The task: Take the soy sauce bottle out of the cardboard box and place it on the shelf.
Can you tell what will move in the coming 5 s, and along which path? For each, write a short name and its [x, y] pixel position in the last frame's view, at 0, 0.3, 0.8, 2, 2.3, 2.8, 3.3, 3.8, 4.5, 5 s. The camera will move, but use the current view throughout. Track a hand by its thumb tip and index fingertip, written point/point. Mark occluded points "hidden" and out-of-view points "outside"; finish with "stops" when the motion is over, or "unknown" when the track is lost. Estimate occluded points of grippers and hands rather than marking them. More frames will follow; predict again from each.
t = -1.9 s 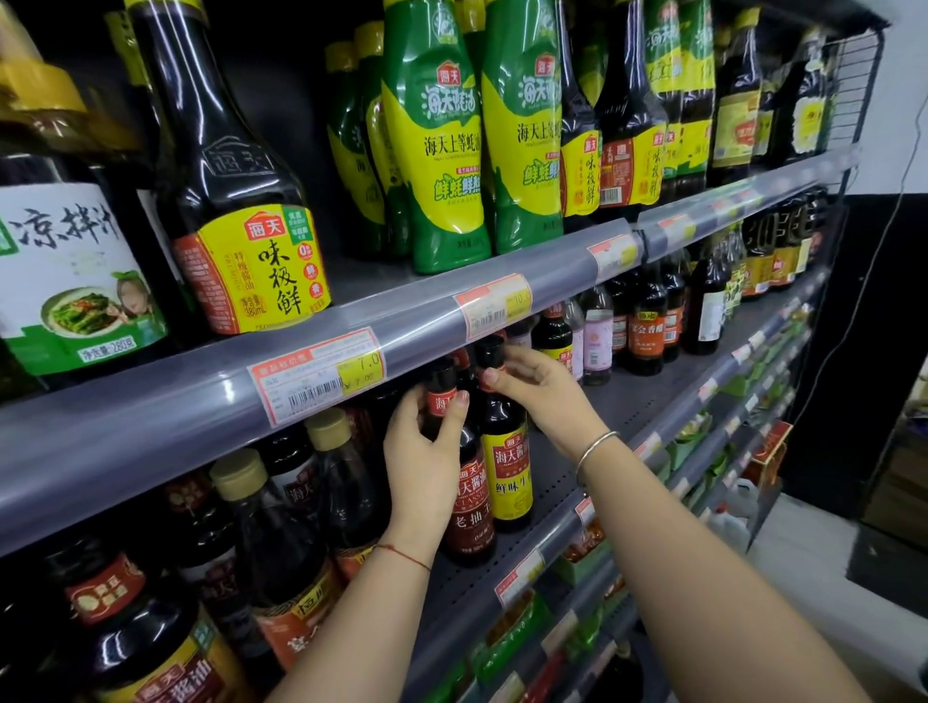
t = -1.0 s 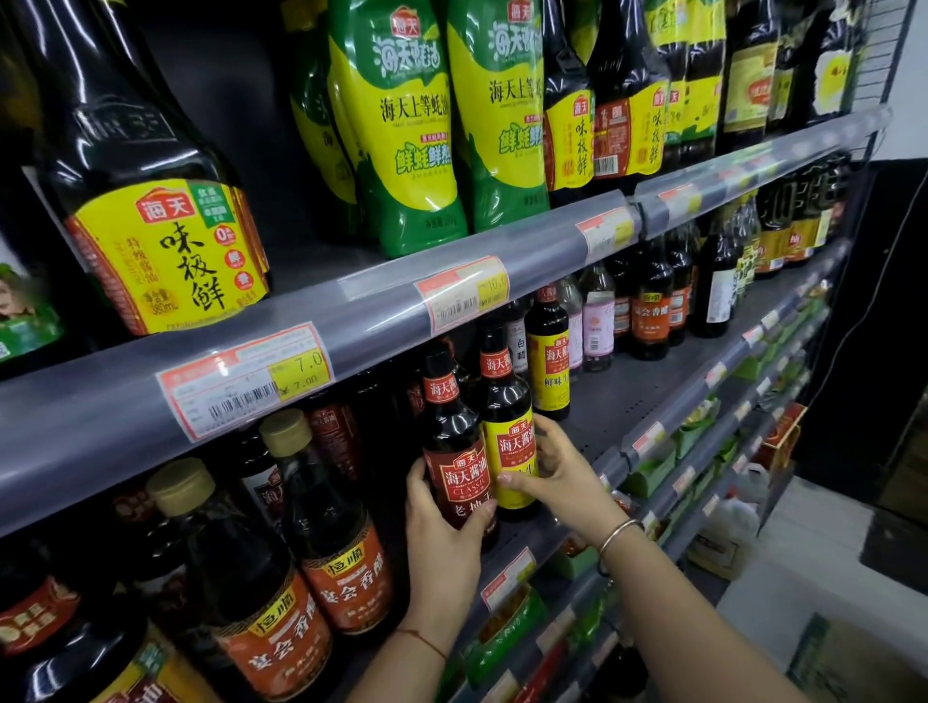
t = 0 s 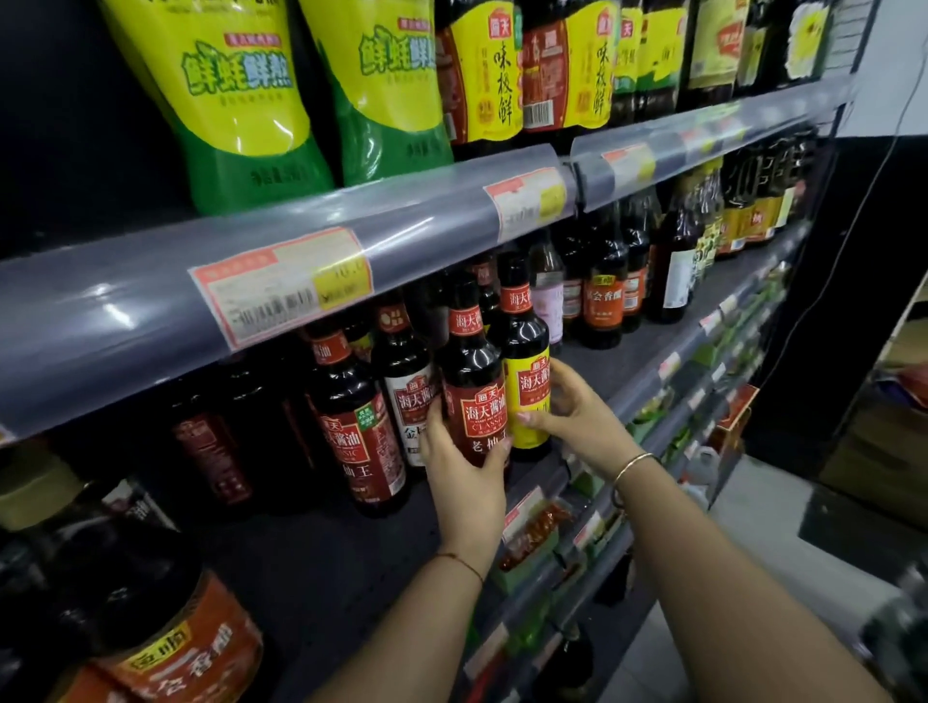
soy sauce bottle with dark red label: [474, 394] [478, 388] [482, 389] [502, 344] stops
soy sauce bottle with yellow label: [523, 370] [530, 361] [533, 360] [547, 348] stops
soy sauce bottle with yellow label: hidden hidden hidden hidden hidden outside outside outside outside [223, 667]
soy sauce bottle with white label: hidden hidden hidden hidden hidden outside outside outside outside [424, 603]
left hand: [511, 437]/[444, 390] [513, 427]/[457, 392] [518, 434]/[456, 401] outside outside outside outside outside outside [323, 476]/[291, 447]
right hand: [515, 419]/[527, 364] [522, 408]/[534, 360] [526, 407]/[541, 357] outside outside outside outside outside outside [423, 420]/[467, 369]

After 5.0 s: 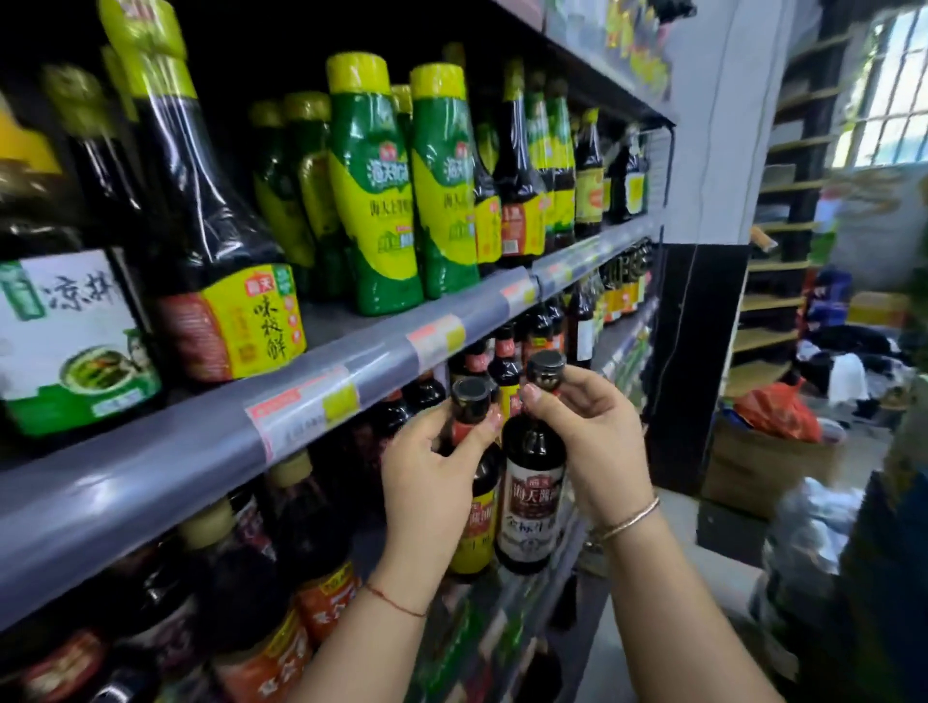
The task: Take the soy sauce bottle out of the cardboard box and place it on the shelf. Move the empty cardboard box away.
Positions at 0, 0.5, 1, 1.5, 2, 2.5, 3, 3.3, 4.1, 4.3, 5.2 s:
soy sauce bottle with yellow label: [473, 493] [419, 498] [414, 497] [412, 500] [399, 492] [398, 492] [397, 486] [398, 487] [398, 488] [398, 488] hidden
soy sauce bottle with white label: [532, 475] [465, 460] [450, 463] [446, 464] [445, 467] [446, 464] [445, 459] [444, 457] [440, 463] [440, 463] hidden
left hand: [501, 413]/[498, 397] [433, 425]/[427, 407] [416, 421]/[410, 415] [410, 417]/[396, 418] [448, 509]/[360, 466] [436, 513]/[373, 481] [437, 507]/[368, 477] [452, 509]/[370, 484] [488, 548]/[437, 495] [530, 580]/[500, 529] outside
right hand: [526, 394]/[536, 374] [450, 406]/[454, 381] [429, 415]/[430, 390] [417, 411]/[414, 390] [438, 505]/[444, 440] [443, 498]/[440, 444] [444, 495]/[442, 440] [444, 501]/[444, 443] [506, 514]/[517, 468] [559, 557]/[566, 519] outside

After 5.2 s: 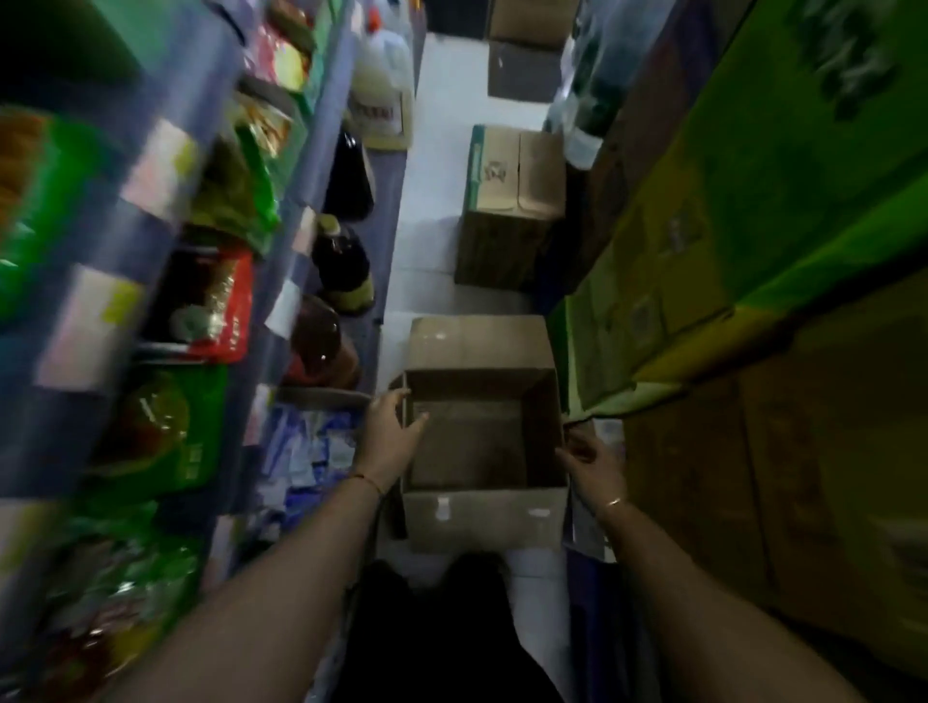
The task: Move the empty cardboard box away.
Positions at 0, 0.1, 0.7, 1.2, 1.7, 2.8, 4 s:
open brown cardboard box: [480, 435] [480, 435] [482, 432] [480, 398] [494, 208] outside outside
left hand: [427, 417]/[412, 397] [432, 428]/[421, 410] [411, 453]/[404, 423] [390, 423]/[386, 391] [318, 244]/[320, 189] outside outside
right hand: [558, 456]/[566, 439] [551, 458]/[559, 441] [553, 458]/[560, 432] [572, 429]/[574, 397] [648, 283]/[659, 224] outside [600, 50]/[608, 25]

